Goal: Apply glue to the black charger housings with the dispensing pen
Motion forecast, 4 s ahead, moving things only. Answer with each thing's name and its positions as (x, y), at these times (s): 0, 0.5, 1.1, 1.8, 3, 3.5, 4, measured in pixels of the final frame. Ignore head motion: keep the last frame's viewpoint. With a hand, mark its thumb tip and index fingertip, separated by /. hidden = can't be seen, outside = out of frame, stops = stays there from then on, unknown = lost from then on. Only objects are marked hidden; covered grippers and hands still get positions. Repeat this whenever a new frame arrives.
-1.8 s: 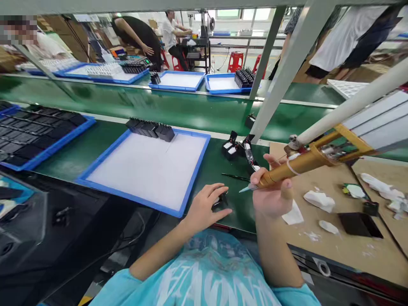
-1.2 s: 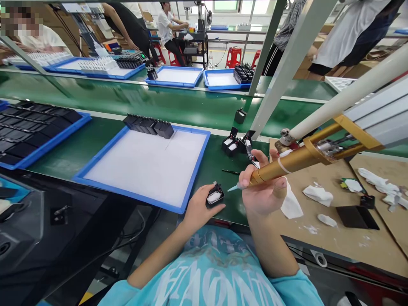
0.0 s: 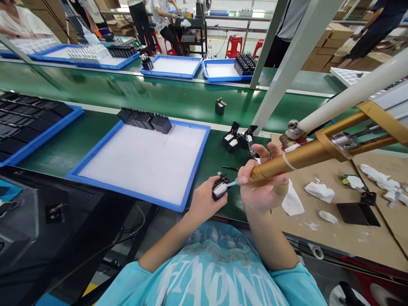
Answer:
gold glue dispensing pen: (302, 156) (299, 157) (311, 156) (319, 159) (315, 167) (310, 169) (306, 170)
black charger housing: (220, 189) (227, 186) (222, 184) hidden (170, 129) stops
black charger housing: (220, 107) (220, 107) (220, 107) (220, 107) (169, 97) (165, 100) (202, 136)
left hand: (224, 192)/(223, 179) (233, 192)/(229, 179) (225, 182)/(226, 169) (231, 191)/(236, 183) (166, 97)/(164, 93) (173, 104)/(169, 99) (201, 148)/(213, 139)
right hand: (284, 173)/(270, 146) (280, 172)/(261, 158) (306, 172)/(286, 151) (310, 175)/(293, 158) (312, 182)/(295, 157) unknown

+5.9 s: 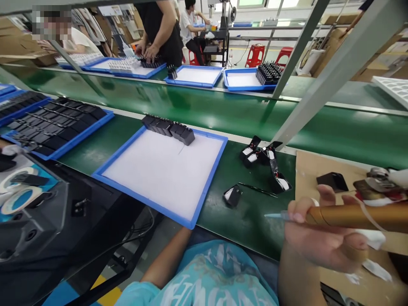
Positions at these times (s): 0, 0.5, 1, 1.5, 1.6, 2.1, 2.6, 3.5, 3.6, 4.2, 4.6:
gold glue dispensing pen: (363, 217) (381, 215) (382, 210) (378, 207) (380, 208) (356, 193) (351, 192) (351, 195) (353, 197) (354, 191) (376, 197)
black charger housing: (232, 196) (232, 196) (232, 196) (232, 192) (233, 194) (232, 198) (234, 207) (243, 204) (243, 204) (238, 204) (239, 200)
right hand: (362, 233)/(347, 195) (356, 229)/(349, 196) (352, 228)/(350, 197) (346, 224)/(346, 197) (344, 224)/(346, 197) (320, 205)/(322, 181) (319, 203)/(303, 185) (320, 209)/(300, 174) (319, 212)/(296, 187) (342, 215)/(322, 182) (363, 216)/(348, 186)

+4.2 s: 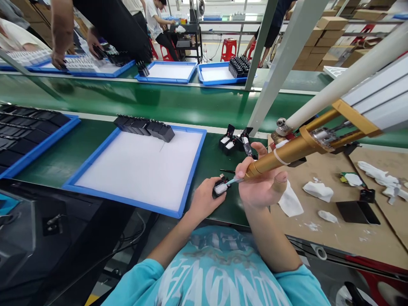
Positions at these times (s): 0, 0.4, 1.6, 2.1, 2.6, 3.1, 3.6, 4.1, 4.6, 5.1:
gold glue dispensing pen: (289, 152) (306, 155) (309, 157) (310, 158) (308, 157) (307, 158) (308, 157) (301, 159) (305, 158) (306, 158)
black charger housing: (220, 188) (221, 184) (228, 187) (225, 185) (216, 191) (197, 186) (194, 179) (172, 131) (175, 131) (175, 131)
left hand: (223, 193)/(222, 181) (229, 187)/(226, 173) (230, 187)/(234, 182) (228, 191)/(232, 185) (210, 177)/(217, 177) (193, 179)/(198, 171) (198, 179)/(197, 165) (178, 135)/(177, 127) (171, 145)/(170, 147) (197, 143)/(198, 133)
right hand: (283, 172)/(271, 151) (299, 171)/(290, 151) (298, 175)/(290, 157) (296, 175)/(289, 156) (295, 173)/(292, 155) (294, 174)/(292, 153) (294, 174)/(290, 153) (291, 172)/(290, 153) stops

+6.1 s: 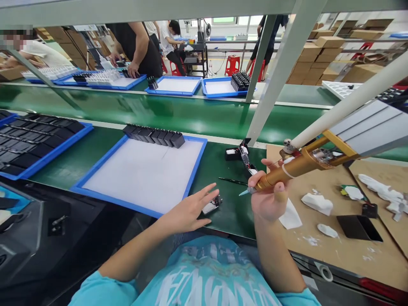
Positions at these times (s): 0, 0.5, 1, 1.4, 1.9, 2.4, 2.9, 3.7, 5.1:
gold glue dispensing pen: (293, 168) (283, 169) (280, 167) (280, 168) (274, 167) (275, 167) (291, 170) (296, 173) (302, 170)
black charger housing: (212, 204) (211, 205) (215, 202) (215, 201) (220, 198) (221, 197) (219, 196) (223, 199) (190, 182)
left hand: (209, 219)/(221, 192) (213, 212)/(210, 197) (218, 207)/(216, 197) (218, 207)/(217, 197) (225, 204)/(222, 192) (226, 203)/(223, 188) (216, 190)/(221, 183) (229, 198)/(234, 191) (195, 181)/(190, 167)
right hand: (278, 181)/(280, 164) (267, 183)/(264, 165) (267, 183)/(259, 163) (266, 182)/(256, 160) (259, 182)/(252, 158) (267, 185)/(252, 161) (286, 188)/(273, 165) (291, 189)/(282, 167) (295, 187)/(287, 165)

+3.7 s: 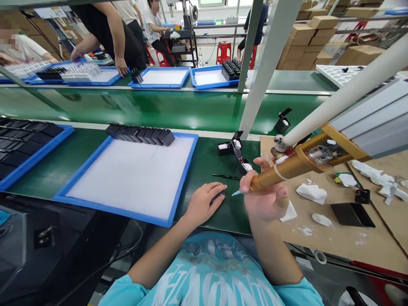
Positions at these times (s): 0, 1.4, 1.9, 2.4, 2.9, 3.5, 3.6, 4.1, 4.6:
gold glue dispensing pen: (288, 168) (294, 164) (291, 165) (291, 164) (287, 169) (293, 171) (294, 169) (293, 166) (260, 168)
black charger housing: (216, 197) (179, 184) (167, 168) (170, 135) stops
black charger housing: (282, 124) (282, 124) (282, 124) (282, 124) (282, 124) (199, 162) (193, 192) (192, 201) (195, 204)
left hand: (222, 196)/(227, 188) (184, 182)/(179, 167) (172, 172)/(171, 158) (174, 140)/(170, 125) (225, 129)/(215, 108) (204, 175)/(207, 146) (197, 206)/(206, 174) (203, 200)/(207, 185) (206, 202)/(200, 193)
right hand: (284, 186)/(274, 162) (287, 183)/(279, 159) (287, 183)/(277, 161) (288, 182)/(278, 161) (286, 187)/(274, 165) (287, 191)/(277, 167) (286, 191)/(280, 166) (282, 187)/(274, 165) (242, 184)/(236, 162)

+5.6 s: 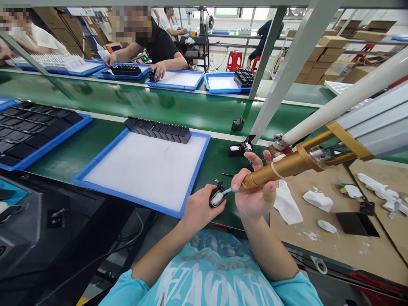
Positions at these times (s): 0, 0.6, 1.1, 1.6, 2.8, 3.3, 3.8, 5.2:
gold glue dispensing pen: (287, 167) (284, 169) (291, 162) (304, 165) (302, 171) stops
black charger housing: (217, 196) (223, 195) (219, 192) (225, 189) (225, 187) (225, 187) (225, 193) (218, 195)
black charger housing: (238, 125) (238, 125) (238, 125) (238, 125) hidden (225, 144) (232, 147) (232, 147)
left hand: (222, 199)/(217, 191) (231, 197)/(225, 189) (221, 197)/(218, 188) (219, 193)/(223, 184) (200, 116)/(196, 112) (222, 148)/(222, 142) (226, 198)/(234, 188) (228, 204)/(216, 173)
right hand: (271, 180)/(261, 159) (268, 183)/(256, 165) (285, 178)/(270, 161) (300, 178)/(291, 161) (301, 182)/(291, 166) (299, 184)/(292, 167) (297, 182)/(293, 167) (296, 182)/(296, 167)

